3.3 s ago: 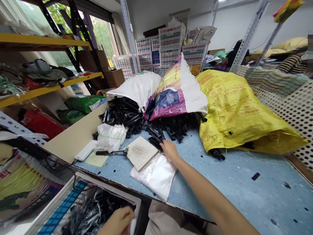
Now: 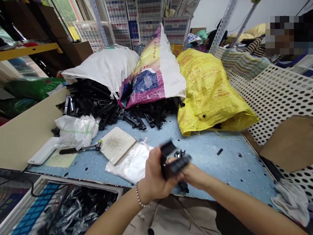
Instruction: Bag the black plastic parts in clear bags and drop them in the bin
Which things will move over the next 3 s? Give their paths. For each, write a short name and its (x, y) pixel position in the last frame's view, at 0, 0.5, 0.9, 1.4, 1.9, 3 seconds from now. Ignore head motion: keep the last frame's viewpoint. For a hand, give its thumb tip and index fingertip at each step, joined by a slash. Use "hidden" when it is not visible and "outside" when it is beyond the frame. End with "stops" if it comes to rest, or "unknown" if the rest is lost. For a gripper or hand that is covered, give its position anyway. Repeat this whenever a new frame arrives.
long black plastic housing: (171, 163) (175, 166) (160, 157) (172, 169) (176, 170) (176, 170)
long black plastic housing: hidden hidden hidden (162, 115) (164, 132) (159, 164)
left hand: (177, 170)/(163, 148) (172, 165)/(160, 148) (164, 146)/(166, 150) (171, 160)/(165, 150) (163, 141)/(163, 140) (160, 157)/(156, 150)
right hand: (170, 164)/(168, 175) (170, 167)/(168, 177) (168, 176)/(167, 177) (160, 119)/(163, 113) (176, 148)/(171, 140) (163, 138)/(161, 137)

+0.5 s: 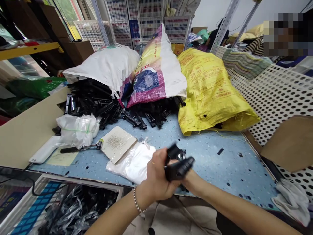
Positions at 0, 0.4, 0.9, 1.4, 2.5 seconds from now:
long black plastic housing: (176, 164) (161, 155) (172, 167) (177, 169) (177, 169)
long black plastic housing: hidden hidden (163, 114) (165, 131) (160, 162)
left hand: (173, 163)/(161, 146) (165, 145)/(167, 149) (171, 159)/(166, 149) (164, 139)/(164, 139) (161, 155)/(157, 149)
right hand: (171, 165)/(169, 175) (169, 174)/(168, 175) (161, 118)/(164, 112) (177, 147)/(172, 139) (164, 137)/(162, 136)

